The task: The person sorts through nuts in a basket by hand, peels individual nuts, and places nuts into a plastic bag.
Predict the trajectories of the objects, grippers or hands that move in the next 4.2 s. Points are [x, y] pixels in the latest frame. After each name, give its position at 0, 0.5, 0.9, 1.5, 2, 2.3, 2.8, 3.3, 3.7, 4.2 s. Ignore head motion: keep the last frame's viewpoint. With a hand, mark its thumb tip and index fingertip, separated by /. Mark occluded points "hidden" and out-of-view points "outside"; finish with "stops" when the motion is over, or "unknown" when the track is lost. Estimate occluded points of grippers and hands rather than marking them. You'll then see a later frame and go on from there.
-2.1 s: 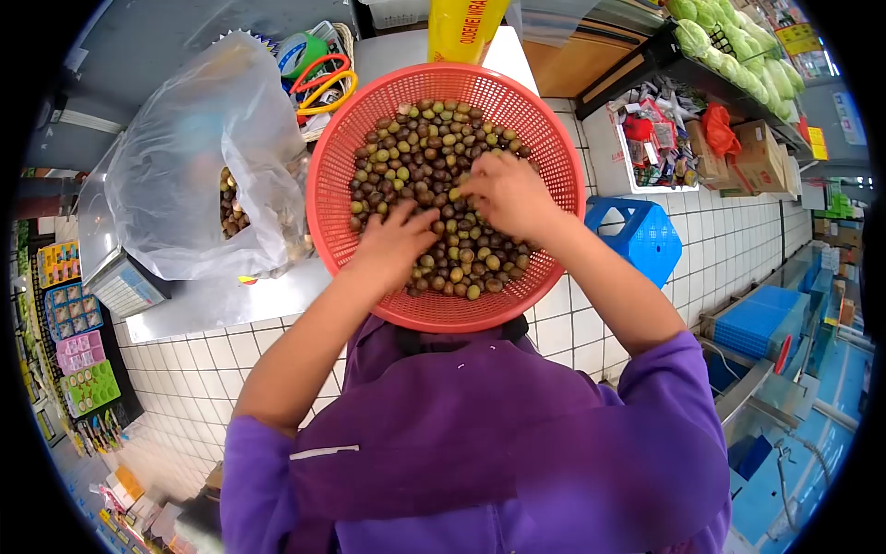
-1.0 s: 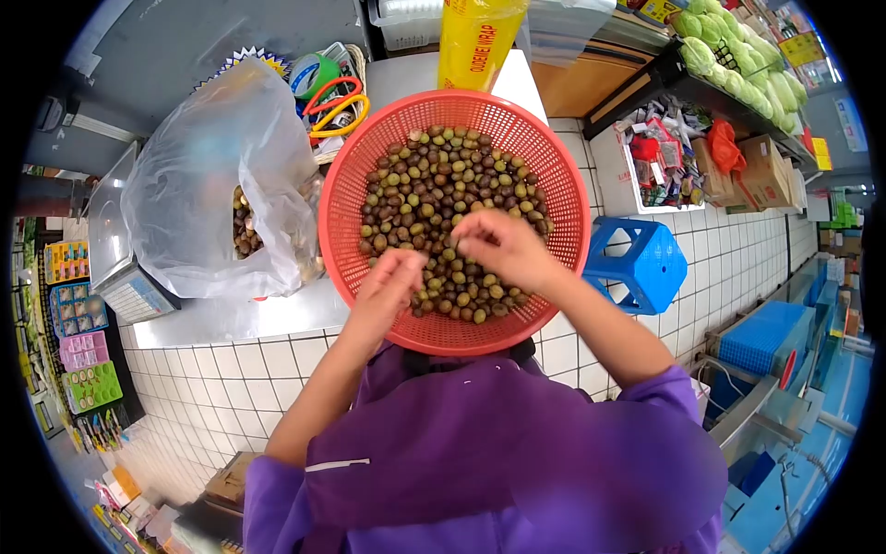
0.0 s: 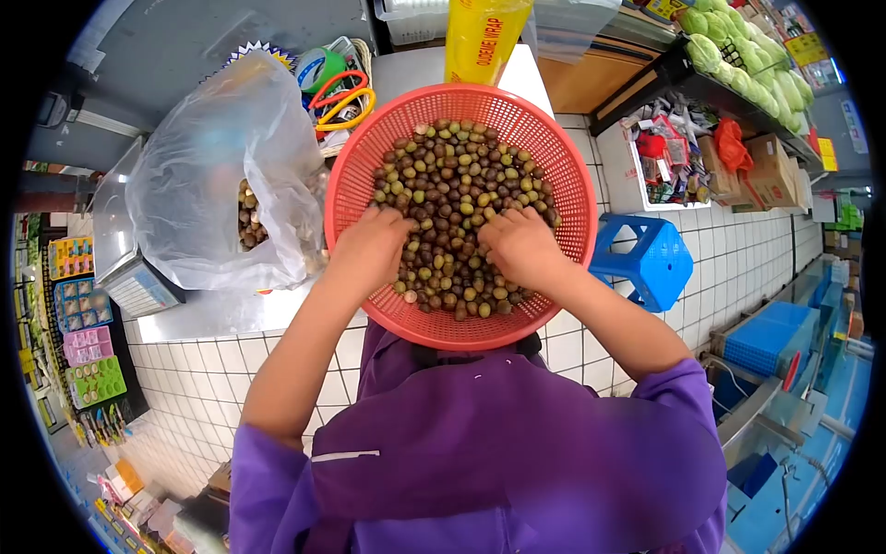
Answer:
round olive-brown nut: hidden hidden hidden [498, 279] [451, 281] [325, 320] [381, 323] [413, 278] [399, 275] hidden
left hand: [399, 238]/[407, 225] [400, 262]/[405, 250] [487, 280]/[489, 270] [497, 294]/[496, 278] [455, 297]/[454, 264] [344, 330]/[328, 303] [387, 331]/[381, 308] [416, 287]/[418, 267] [404, 276]/[401, 266] [434, 290]/[432, 252]
right hand: [498, 253]/[489, 242] [510, 233]/[495, 220] [527, 256]/[518, 254] [523, 298]/[522, 287] [485, 284]/[470, 272] [290, 256]/[252, 217] [447, 299]/[440, 288] [467, 319]/[459, 301] [449, 214]/[445, 204] [446, 262]/[441, 251]

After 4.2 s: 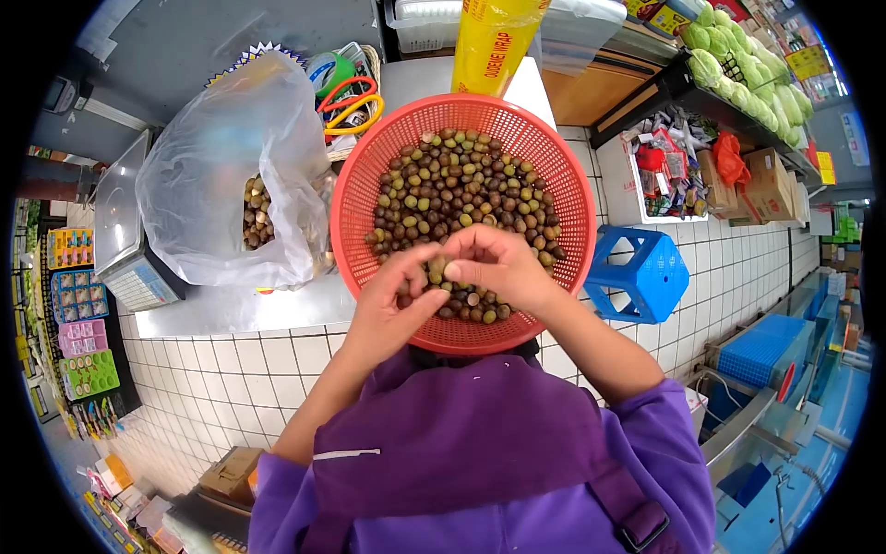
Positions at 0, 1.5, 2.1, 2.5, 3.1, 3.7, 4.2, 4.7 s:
round olive-brown nut: hidden [261, 293] hidden hidden hidden hidden [381, 399] [381, 399]
small greenish nut: [439, 269] [196, 206] hidden hidden hidden hidden hidden hidden
olive-green nut: hidden hidden hidden [442, 307] [360, 368] [342, 426] [384, 492] hidden
left hand: [438, 294]/[437, 257] [213, 233]/[194, 195] [457, 273]/[465, 248] [446, 321]/[443, 295] [365, 377]/[344, 350] [338, 439]/[339, 412] [382, 493]/[377, 488] [472, 474]/[476, 478]
right hand: [451, 267]/[446, 257] [460, 316]/[450, 302] [497, 257]/[502, 247] [444, 297]/[449, 303] [367, 358]/[355, 354] [355, 416]/[342, 408] [379, 484]/[386, 484] [422, 404]/[421, 398]

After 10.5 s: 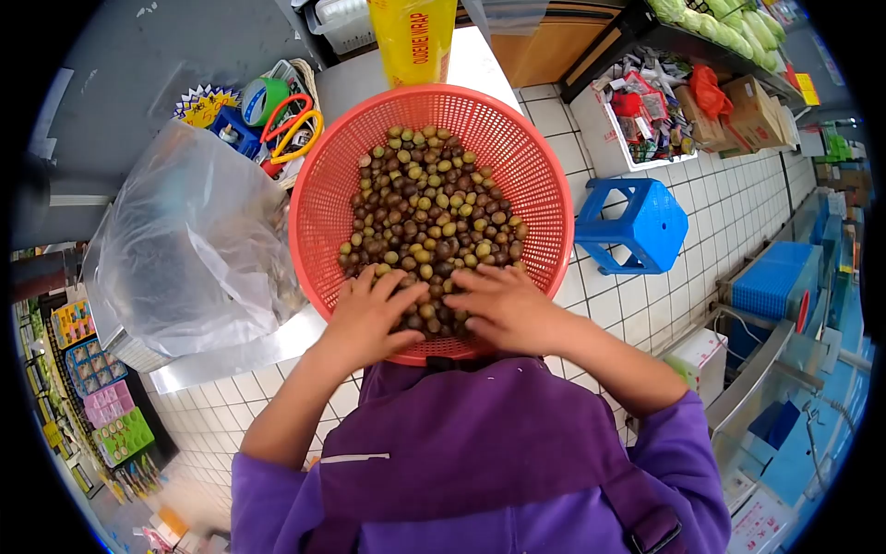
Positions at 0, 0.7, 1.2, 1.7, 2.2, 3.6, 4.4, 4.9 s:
round dark brown nut: hidden hidden hidden hidden hidden [465, 252] [433, 328] [437, 357]
left hand: [416, 336]/[421, 287] [419, 258]/[427, 217] [450, 318]/[476, 280] [388, 275]/[373, 239] [375, 264]/[385, 251] [432, 265]/[420, 241] [418, 326]/[435, 309] [422, 345]/[445, 351]
right hand: [476, 324]/[457, 286] [444, 203]/[436, 192] [388, 219]/[378, 211] [391, 251]/[398, 236] [442, 147]/[441, 141] [465, 263]/[462, 239] [439, 338]/[425, 309] [457, 367]/[447, 347]

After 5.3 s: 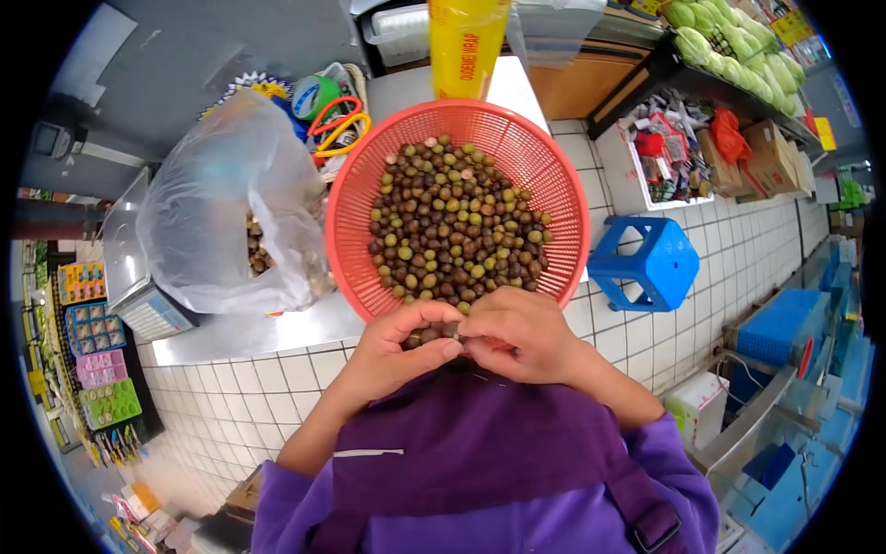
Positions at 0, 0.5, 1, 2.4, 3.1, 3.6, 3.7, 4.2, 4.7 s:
round dark brown nut: [451, 330] [197, 249] [369, 336] [243, 238] hidden hidden hidden hidden hidden
left hand: [456, 347]/[460, 322] [215, 247]/[203, 203] [407, 351]/[383, 303] [245, 262]/[235, 226] [425, 238]/[421, 225] [456, 298]/[462, 262] [452, 311]/[458, 279] [208, 284]/[210, 261] [417, 255]/[421, 240]
right hand: [471, 339]/[464, 322] [490, 255]/[485, 238] [420, 225]/[414, 218] [472, 261]/[467, 257] [466, 231]/[462, 214] [467, 275]/[450, 259] [460, 294]/[442, 280] [436, 215]/[421, 205] [444, 198]/[446, 192]

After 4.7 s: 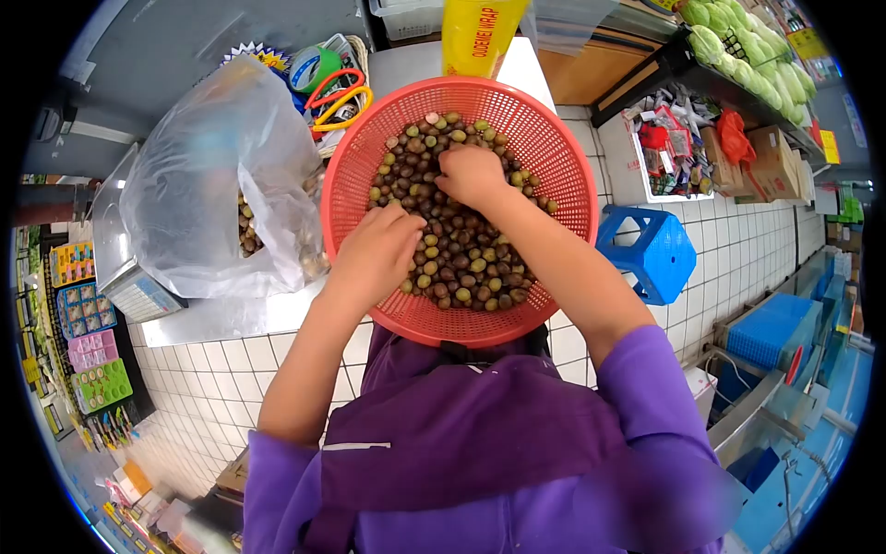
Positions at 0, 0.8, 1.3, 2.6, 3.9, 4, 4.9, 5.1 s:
small green nut: hidden [465, 258] [464, 284] hidden hidden hidden hidden hidden
small olive-brown nut: hidden [526, 261] hidden [459, 247] [190, 218] [227, 189] hidden hidden
left hand: [418, 239]/[424, 223] [452, 259]/[475, 247] [454, 268]/[469, 290] [461, 261]/[459, 228] [194, 236]/[194, 203] [189, 236]/[184, 202] [412, 224]/[412, 210] [434, 238]/[432, 220]
right hand: [447, 178]/[449, 173] [492, 274]/[483, 237] [480, 285]/[478, 282] [476, 229]/[469, 239] [437, 203]/[429, 188] [421, 164]/[416, 147] [441, 206]/[430, 195] [450, 224]/[448, 204]

